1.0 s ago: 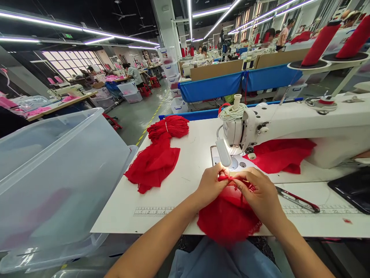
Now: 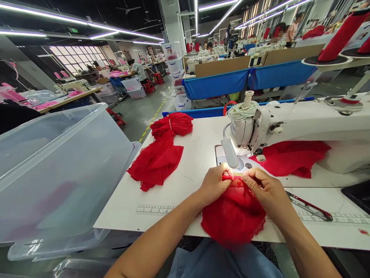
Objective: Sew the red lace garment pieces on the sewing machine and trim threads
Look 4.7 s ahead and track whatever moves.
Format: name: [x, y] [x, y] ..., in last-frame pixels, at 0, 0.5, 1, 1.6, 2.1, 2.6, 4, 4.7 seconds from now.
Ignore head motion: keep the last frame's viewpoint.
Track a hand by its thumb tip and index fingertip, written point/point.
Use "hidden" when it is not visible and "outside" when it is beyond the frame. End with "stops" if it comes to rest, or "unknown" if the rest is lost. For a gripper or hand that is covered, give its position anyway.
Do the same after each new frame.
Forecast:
red and black thread snips: [310, 207] [310, 207] [303, 203] [247, 176] [237, 176] [307, 201] [342, 210] [342, 210]
left hand: [227, 180]/[227, 180] [247, 183]/[239, 184] [235, 167]/[226, 172] [235, 168]/[226, 174] [229, 165]/[225, 169] [191, 154]/[193, 143] [234, 181]/[238, 184] [240, 186]/[240, 185]
right hand: [242, 175]/[244, 184] [241, 174]/[242, 183] [298, 205]/[300, 203] [249, 179]/[245, 173] [238, 177]/[237, 175] [307, 207]/[301, 196] [246, 188]/[243, 191] [249, 188]/[245, 192]

